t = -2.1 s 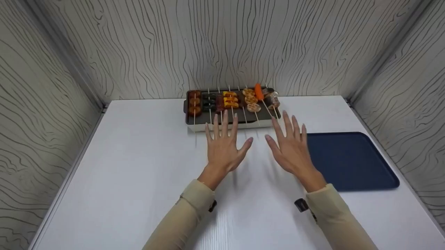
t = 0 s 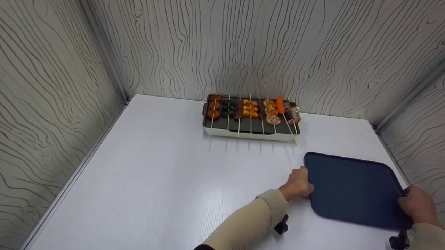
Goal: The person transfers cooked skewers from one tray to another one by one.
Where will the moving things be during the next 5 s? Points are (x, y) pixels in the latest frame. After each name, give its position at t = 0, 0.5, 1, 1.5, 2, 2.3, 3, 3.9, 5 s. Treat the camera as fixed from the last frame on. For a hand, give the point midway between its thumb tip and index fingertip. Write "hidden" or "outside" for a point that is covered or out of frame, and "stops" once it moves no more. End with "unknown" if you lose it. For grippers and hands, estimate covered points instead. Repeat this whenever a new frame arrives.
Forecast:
dark blue tray: hidden hidden (346, 182) (329, 181) (304, 178) (292, 177) (257, 177) (252, 177) (253, 178)

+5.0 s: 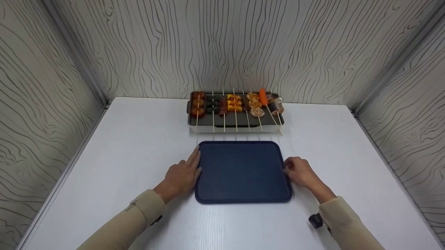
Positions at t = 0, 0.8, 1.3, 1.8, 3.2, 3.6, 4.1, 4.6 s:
skewer of silvery fish chunks: (275, 105) (275, 105) (275, 105) (275, 105) (281, 102) (286, 101) (293, 104) (294, 113)
right hand: (290, 174) (289, 172) (298, 139) (289, 126) (290, 126) (294, 127) (301, 133) (304, 144)

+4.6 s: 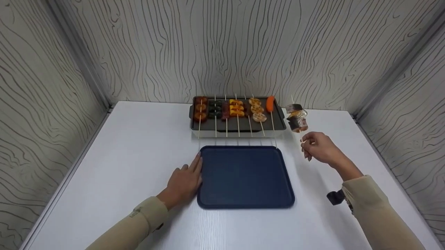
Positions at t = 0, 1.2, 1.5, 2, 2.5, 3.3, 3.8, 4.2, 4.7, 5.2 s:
skewer of silvery fish chunks: (296, 118) (297, 149) (292, 157) (284, 163) (281, 165) stops
right hand: (306, 149) (308, 184) (303, 191) (297, 197) (294, 198) (293, 197) (302, 168) (303, 141) (288, 132) (279, 134)

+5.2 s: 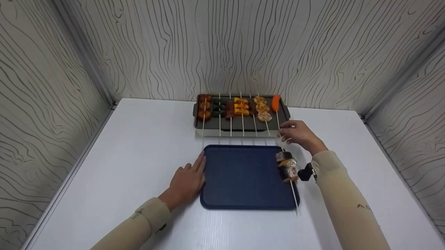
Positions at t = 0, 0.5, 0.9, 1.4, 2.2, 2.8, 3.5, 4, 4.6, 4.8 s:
orange sausage skewer: (275, 103) (276, 104) (279, 100) (284, 99) (295, 104) (300, 111) (295, 125) (287, 140) (277, 156) (273, 158)
right hand: (285, 134) (286, 135) (287, 138) (292, 140) (303, 148) (309, 157) (310, 173) (305, 188) (298, 201) (296, 203)

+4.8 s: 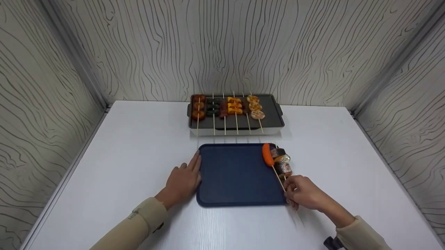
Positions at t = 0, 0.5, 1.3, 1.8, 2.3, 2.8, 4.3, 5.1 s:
right hand: (290, 198) (285, 199) (283, 199) (287, 189) (304, 162) (306, 135) (267, 128) (267, 128)

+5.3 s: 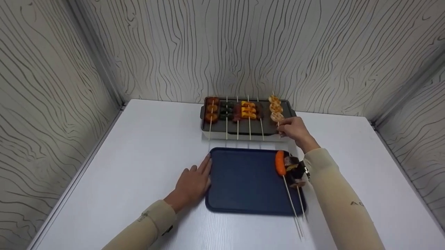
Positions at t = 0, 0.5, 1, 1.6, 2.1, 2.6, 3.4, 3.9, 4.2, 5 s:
skewer of lotus root slices: (276, 109) (289, 103) (303, 106) (308, 119) (301, 133) (294, 151) (282, 166) (276, 173) (273, 174) (270, 176)
right hand: (283, 132) (297, 130) (311, 135) (316, 149) (311, 165) (305, 183) (291, 198) (286, 204) (283, 206) (279, 208)

